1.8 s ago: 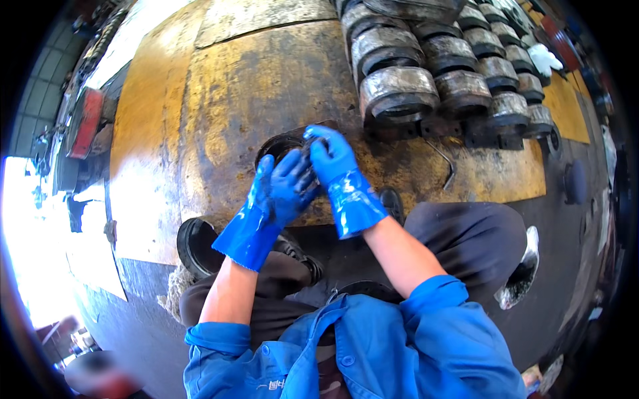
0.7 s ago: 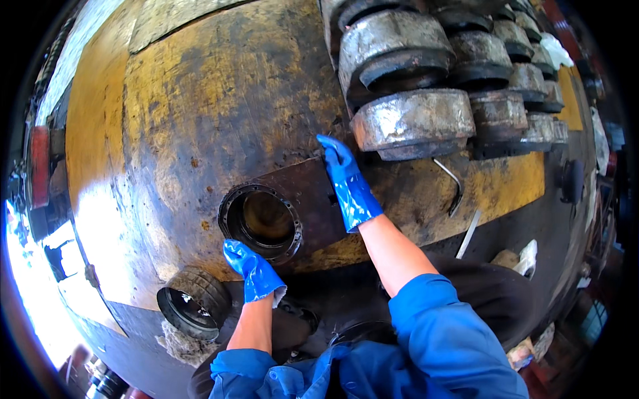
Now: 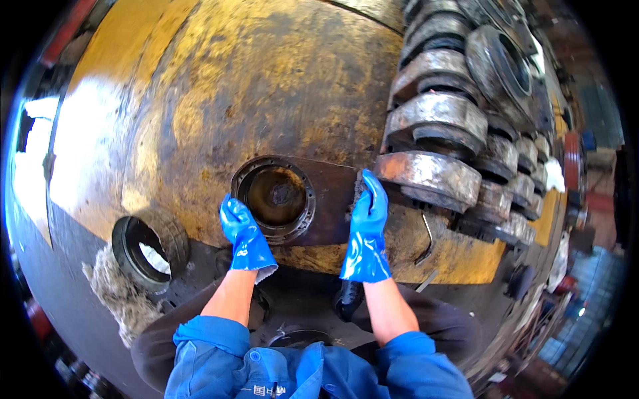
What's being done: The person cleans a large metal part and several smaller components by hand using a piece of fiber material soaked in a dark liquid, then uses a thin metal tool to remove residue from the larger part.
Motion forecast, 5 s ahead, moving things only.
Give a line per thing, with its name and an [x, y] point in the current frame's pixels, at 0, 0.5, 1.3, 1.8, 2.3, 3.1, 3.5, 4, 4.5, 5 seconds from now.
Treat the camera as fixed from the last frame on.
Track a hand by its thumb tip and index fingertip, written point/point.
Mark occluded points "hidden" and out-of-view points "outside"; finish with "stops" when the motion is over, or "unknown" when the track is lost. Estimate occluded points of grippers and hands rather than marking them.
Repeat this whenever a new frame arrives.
dark oil-soaked fiber wad: [356, 193] hidden hidden [367, 239] [329, 245] [253, 171] [244, 206] [274, 233] [309, 179] [305, 210]
left hand: [233, 202]/[228, 197] [238, 200]/[231, 195] [242, 198]/[236, 194] [245, 195]/[242, 190] [296, 245]/[311, 237] [280, 241]/[287, 229] [285, 243]/[289, 232] [283, 243]/[292, 235] stops
right hand: [363, 189]/[361, 175] [363, 149]/[360, 138] [360, 208]/[359, 198] [373, 227]/[363, 223] [342, 244]/[337, 231] [252, 164]/[256, 157] [249, 224]/[252, 220] [285, 233]/[283, 229] [325, 184]/[328, 179] [312, 221]/[317, 216]

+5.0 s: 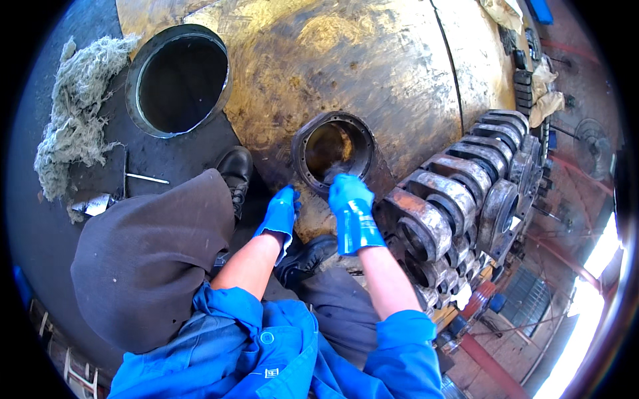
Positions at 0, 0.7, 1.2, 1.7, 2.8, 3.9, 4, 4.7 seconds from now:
dark oil-soaked fiber wad: [336, 175] [343, 173] [333, 179] [352, 168] hidden [368, 126] [362, 115] [335, 115]
left hand: [290, 186]/[293, 185] [295, 184]/[298, 183] [295, 187]/[298, 186] [297, 188]/[299, 188] [295, 189]/[300, 187] [369, 55]/[353, 57] [379, 14]/[361, 25] [171, 121]/[195, 125]
right hand: [337, 186]/[340, 186] [351, 199]/[347, 194] [334, 183]/[339, 184] [357, 184]/[356, 182] [318, 182]/[319, 180] [390, 125]/[386, 113] [389, 120]/[386, 107] [351, 107]/[345, 97]

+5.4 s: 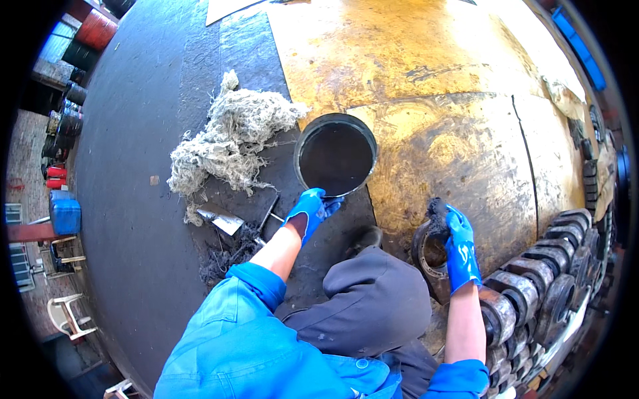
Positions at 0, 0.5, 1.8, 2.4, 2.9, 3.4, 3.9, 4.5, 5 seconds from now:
dark oil-soaked fiber wad: [437, 218] [416, 203] [387, 146] stops
round metal can of dark liquid: [335, 156] [300, 143] [307, 138] stops
large pile of white cotton fiber: [232, 137] [232, 137] [232, 137] [241, 135] [227, 136] [217, 149] [237, 106] stops
small wad of white cotton fiber: hidden hidden hidden [186, 163] [146, 167] [65, 167] [51, 182] [132, 226] [216, 174]
left hand: [323, 190]/[332, 187] [293, 178]/[303, 175] [190, 180]/[173, 178] [201, 157]/[199, 148] [120, 164]/[120, 157] unknown
right hand: [448, 213]/[445, 206] [426, 195]/[424, 188] [495, 277]/[496, 271] [508, 267]/[509, 258] [497, 277]/[499, 268] [527, 212]/[528, 196] [163, 246]/[165, 194] [191, 197]/[158, 211] [241, 154]/[221, 139]

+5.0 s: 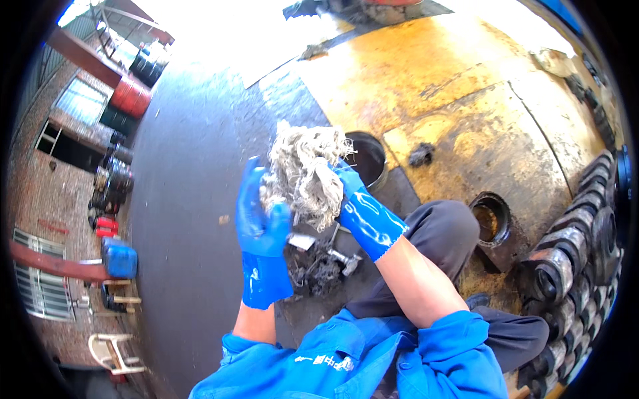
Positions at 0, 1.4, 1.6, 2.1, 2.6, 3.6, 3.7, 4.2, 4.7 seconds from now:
small wad of white cotton fiber: [305, 172] [468, 218] [472, 218] [465, 244] [460, 212] [472, 232] [472, 208] [459, 233] [478, 223]
left hand: [288, 205]/[269, 172] [467, 215]/[471, 215] [477, 216]/[479, 221] [465, 240]/[466, 240] [462, 240]/[461, 239] [474, 233]/[474, 235] [471, 235]/[471, 235] [461, 231]/[456, 224] [482, 222]/[482, 222]
right hand: [321, 155]/[305, 148] [560, 261]/[569, 257] [561, 264]/[569, 260] [562, 264]/[568, 258] [562, 264]/[568, 258] [563, 259]/[568, 255] [562, 262]/[568, 257] [562, 261]/[568, 255] [547, 246]/[559, 238]

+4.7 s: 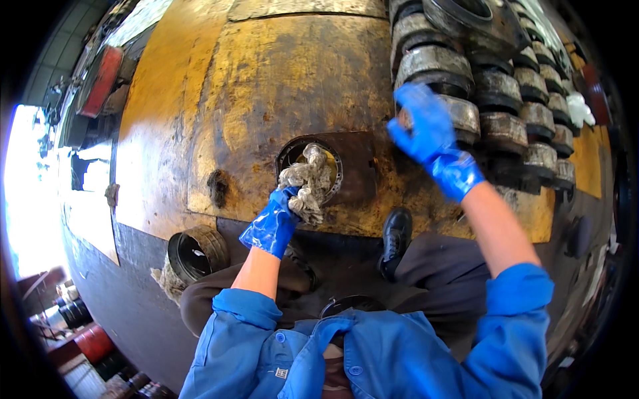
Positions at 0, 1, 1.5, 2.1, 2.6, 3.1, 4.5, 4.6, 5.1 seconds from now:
small wad of white cotton fiber: [310, 182] [311, 167] [318, 195] [354, 158] [316, 187] [310, 178] [336, 202] [319, 178] [335, 177]
left hand: [310, 178]/[313, 174] [279, 189]/[291, 182] [284, 189]/[293, 185] [287, 190]/[294, 186] [283, 189]/[288, 184] [283, 188]/[288, 183] [283, 185]/[288, 180] stops
right hand: [395, 125]/[400, 98] [316, 154]/[310, 158] [306, 191]/[308, 188] [334, 182]/[337, 178] [305, 179]/[310, 183] [305, 166]/[303, 172] [314, 189]/[312, 187] [314, 168]/[308, 164] [339, 168]/[329, 164]

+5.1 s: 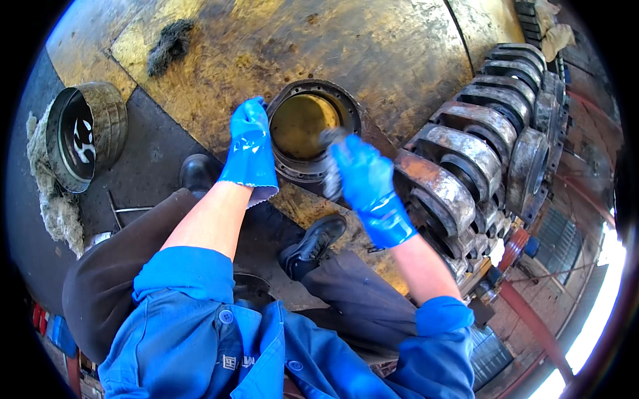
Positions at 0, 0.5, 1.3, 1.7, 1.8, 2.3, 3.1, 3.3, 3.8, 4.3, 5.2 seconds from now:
small wad of white cotton fiber: [332, 162] [280, 91] [320, 166] [343, 147] [376, 152] [343, 94] [387, 133] [343, 166] [350, 105] [342, 107] [332, 111]
left hand: [253, 101]/[260, 96] [241, 99]/[257, 95] [225, 107]/[244, 101] [205, 5]/[232, 8] outside unknown
right hand: [345, 157]/[339, 143] [299, 81]/[303, 76] [321, 164]/[319, 158] [365, 150]/[360, 139] [386, 150]/[384, 139] [372, 85]/[363, 85] [382, 130]/[382, 121] [348, 183]/[351, 178] [329, 113]/[330, 98] [306, 145]/[310, 139] [330, 114]/[319, 111]

